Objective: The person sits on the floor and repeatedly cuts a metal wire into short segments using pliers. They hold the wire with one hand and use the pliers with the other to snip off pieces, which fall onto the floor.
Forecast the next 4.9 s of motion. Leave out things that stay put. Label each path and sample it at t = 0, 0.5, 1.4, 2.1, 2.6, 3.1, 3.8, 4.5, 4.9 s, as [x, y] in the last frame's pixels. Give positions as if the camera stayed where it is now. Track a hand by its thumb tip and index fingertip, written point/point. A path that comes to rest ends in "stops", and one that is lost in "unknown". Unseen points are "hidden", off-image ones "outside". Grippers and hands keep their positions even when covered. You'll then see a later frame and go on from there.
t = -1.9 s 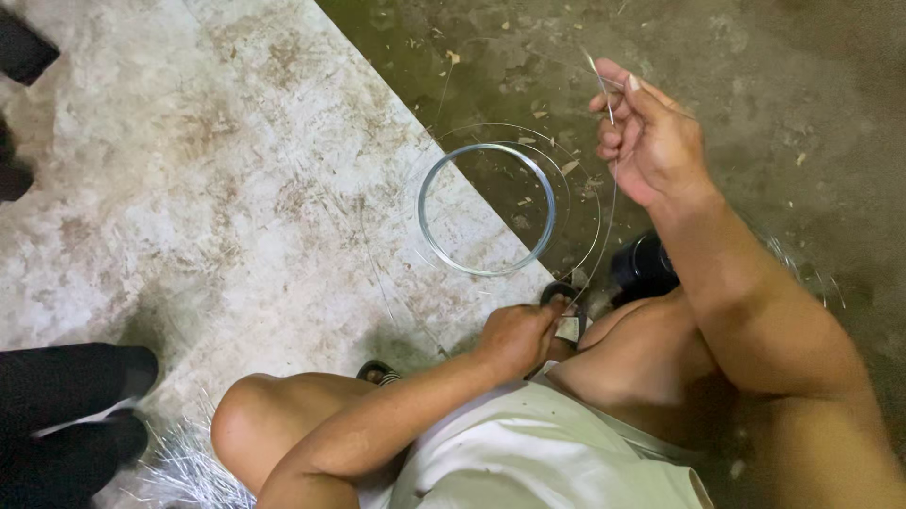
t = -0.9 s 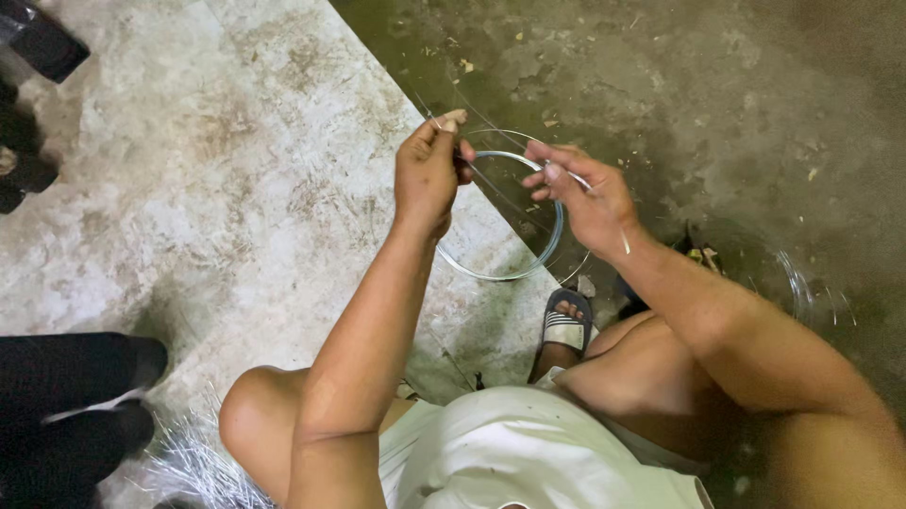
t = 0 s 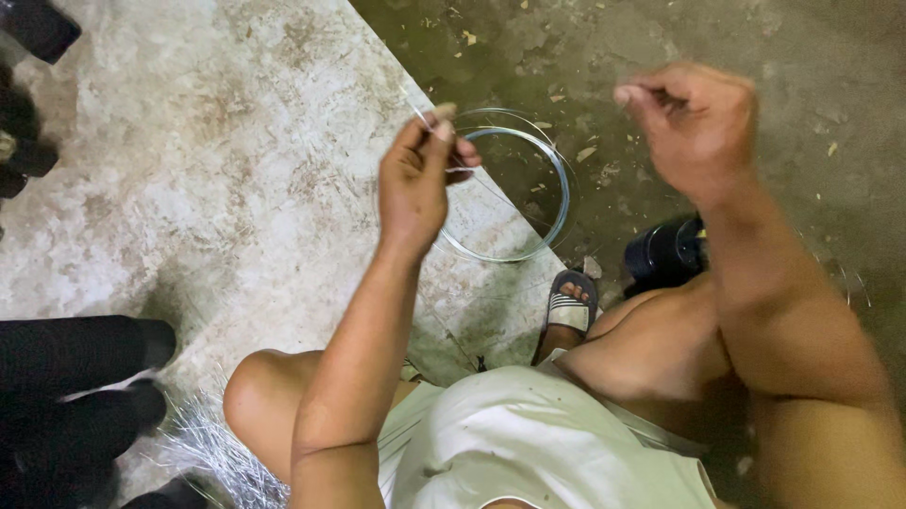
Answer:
thin metal wire strands: [460, 141] [510, 177] [495, 194] [467, 146] [495, 127] [473, 117] [462, 200] [464, 209] [446, 149]
left hand: [443, 127]/[455, 109] [506, 176]/[519, 151] [470, 168]/[483, 158] [400, 136]/[414, 125] [412, 114]/[424, 103] [435, 112]/[446, 95] [393, 124]/[410, 117] [372, 133]/[390, 128] [399, 126]/[416, 116]
right hand: [616, 91]/[621, 87] [529, 189]/[521, 194] [517, 209]/[507, 211] [564, 181]/[562, 153] [579, 140]/[577, 144] [572, 136]/[567, 140] [506, 241]/[501, 233] [521, 246]/[523, 242] [583, 176]/[569, 144]

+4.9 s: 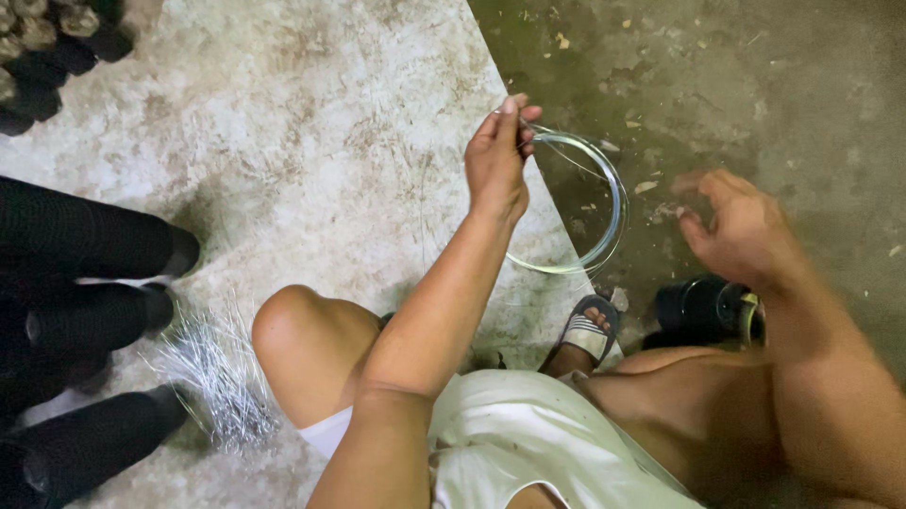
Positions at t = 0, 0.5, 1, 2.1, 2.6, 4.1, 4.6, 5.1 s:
thin metal wire strands: [545, 141] [649, 177] [756, 166] [645, 141] [663, 126] [595, 147] hidden hidden
left hand: [508, 104]/[525, 99] [623, 151]/[649, 151] [435, 154]/[428, 155] [432, 224]/[427, 224] [548, 159]/[551, 159] [600, 127]/[610, 116] [534, 101]/[539, 86] unknown
right hand: [679, 211]/[677, 175] [663, 189]/[663, 187] [766, 193]/[756, 191] [652, 143]/[652, 141] [666, 137]/[657, 142] [601, 162]/[585, 181] [562, 187]/[557, 175] [581, 197]/[577, 181]

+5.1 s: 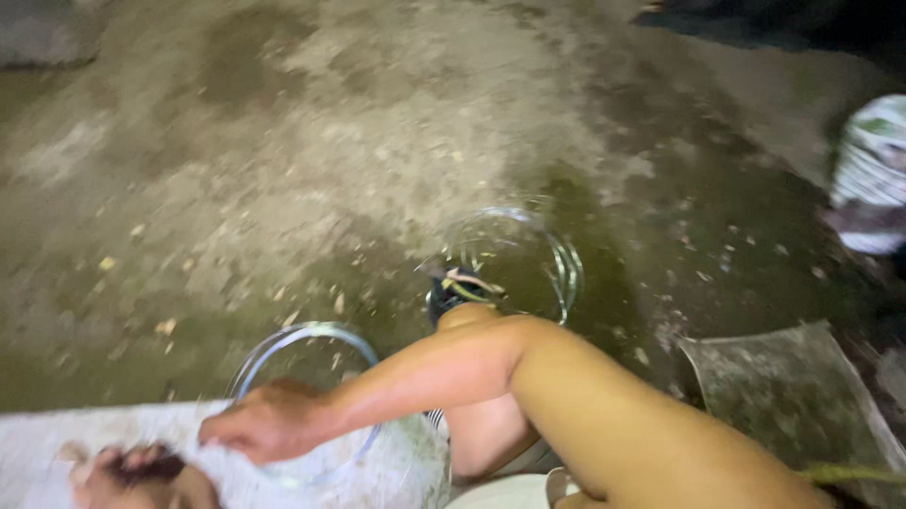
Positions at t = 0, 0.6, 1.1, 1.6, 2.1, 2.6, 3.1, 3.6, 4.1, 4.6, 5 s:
thin metal wire strands: hidden [136, 440] [147, 429] [83, 465] [26, 472] [201, 328] [199, 337] [215, 349] [242, 374] [230, 381] [252, 368]
short metal wire piece: hidden hidden hidden hidden hidden hidden hidden [155, 297] [183, 292] [252, 292] [296, 328]
right hand: [228, 447]/[209, 446] [177, 413]/[133, 395] [157, 417]/[113, 412] [185, 448]/[152, 446] [173, 446]/[169, 459] [102, 298]/[86, 311] [107, 288]/[91, 300] [142, 296]/[125, 299] [198, 320]/[168, 289] [263, 301]/[230, 261] [304, 330]/[297, 339]

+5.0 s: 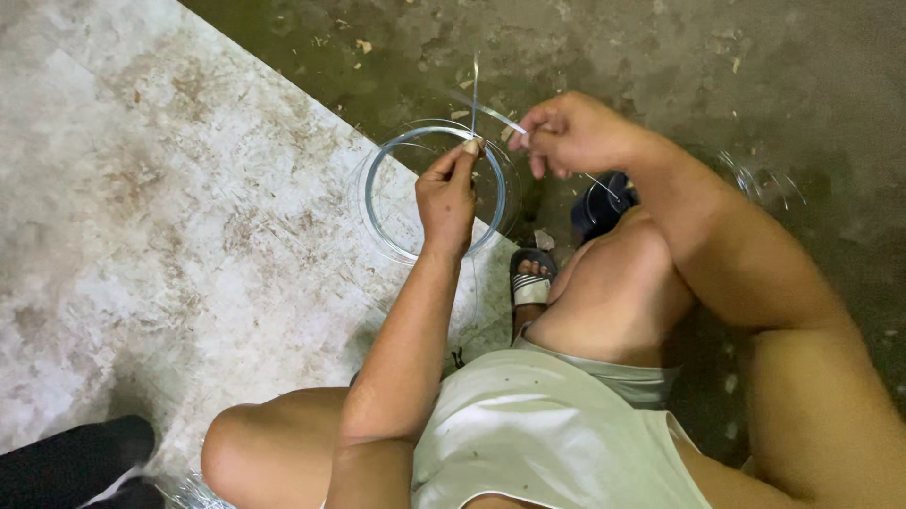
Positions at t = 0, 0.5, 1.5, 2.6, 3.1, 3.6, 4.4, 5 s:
thin metal wire strands: [473, 144] [486, 149] [475, 158] [484, 162] [488, 164] [486, 166] [504, 170] [510, 183]
short metal wire piece: [528, 134] [494, 151] [478, 110] [491, 109] [501, 103] [498, 108] [517, 111] [529, 106]
cutting pliers with wrapped handles: hidden hidden [632, 134] [530, 157] [535, 163] [564, 166] [635, 196] [635, 186]
left hand: [468, 147]/[477, 145] [485, 146]/[497, 144] [469, 158]/[482, 159] [483, 160]/[494, 173] [488, 165]/[497, 178] [487, 164]/[494, 170] [499, 177]/[506, 177] [506, 189]/[516, 197]
right hand: [534, 140]/[520, 145] [523, 173]/[512, 180] [638, 174]/[652, 168] [554, 186]/[577, 174] [558, 186]/[572, 180] [593, 195]/[585, 193] [639, 199]/[650, 200] [509, 140]/[500, 141]

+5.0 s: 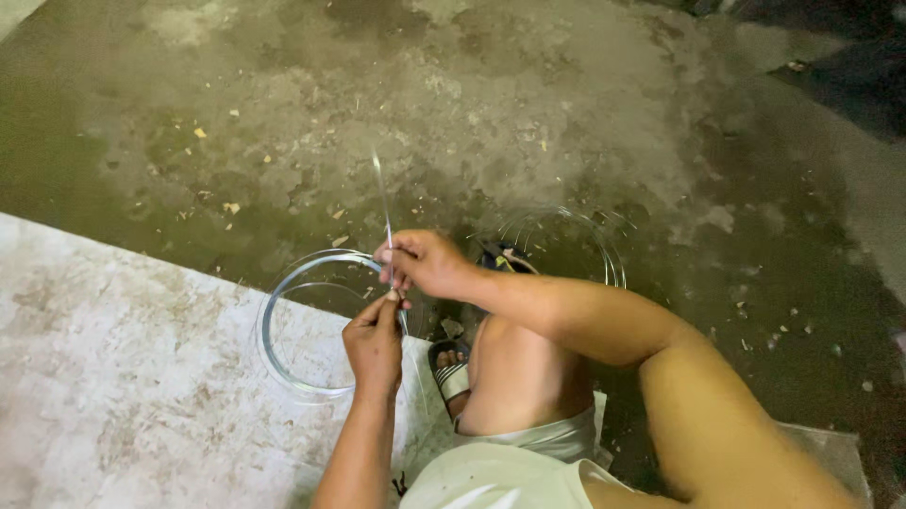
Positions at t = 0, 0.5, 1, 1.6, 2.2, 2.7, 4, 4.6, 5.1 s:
thin metal wire strands: [395, 290] [389, 293] [398, 299] [330, 317] [319, 342] [336, 313] [314, 295] [303, 295] [240, 302]
short metal wire piece: [388, 226] [383, 232] [341, 194] [455, 212] [412, 239] [376, 249] stops
left hand: [394, 295]/[405, 299] [388, 301]/[395, 302] [395, 302]/[400, 301] [321, 312]/[334, 303] [296, 316]/[308, 305] [297, 301]/[307, 285] [316, 300]/[326, 287] [303, 294]/[316, 283] [132, 266]/[143, 243]
right hand: [382, 255]/[374, 257] [378, 254]/[369, 266] [378, 259]/[369, 267] [457, 215]/[456, 224] [420, 236]/[423, 232] [399, 350]/[383, 353] [326, 303]/[271, 238] [340, 295]/[277, 286] [299, 319]/[290, 334]

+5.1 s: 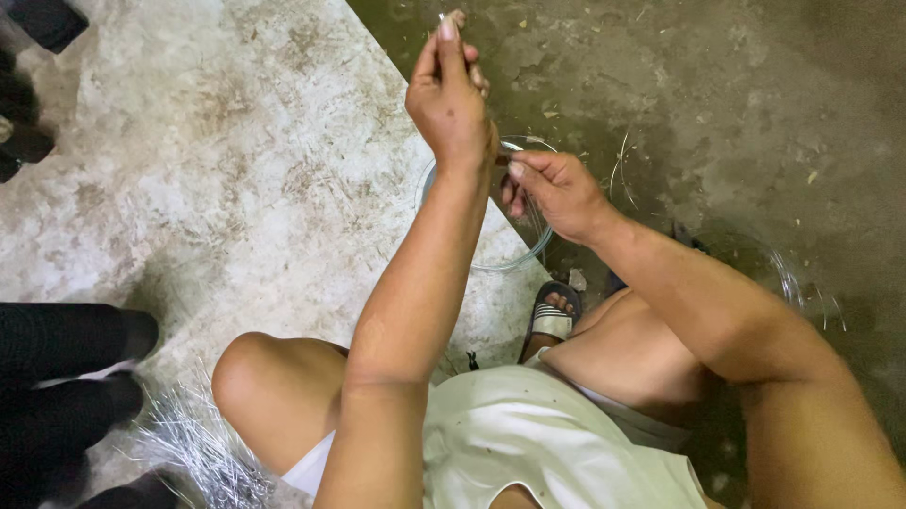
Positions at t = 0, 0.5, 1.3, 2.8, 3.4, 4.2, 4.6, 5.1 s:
thin metal wire strands: [488, 120] [557, 91] [507, 114] [543, 145] [545, 154] [543, 156] [547, 167] [549, 186]
left hand: [449, 30]/[463, 18] [524, 122]/[557, 116] [510, 120]/[525, 113] [536, 166]/[542, 165] [535, 168]/[533, 163] [536, 161]/[541, 161] [545, 168]/[552, 168] [549, 181]/[555, 185]
right hand: [515, 168]/[497, 176] [548, 36]/[528, 39] [551, 121]/[540, 127] [548, 133]/[544, 139] [552, 147]/[547, 146] [572, 174]/[564, 177] [670, 175]/[667, 169] [677, 288]/[708, 268]

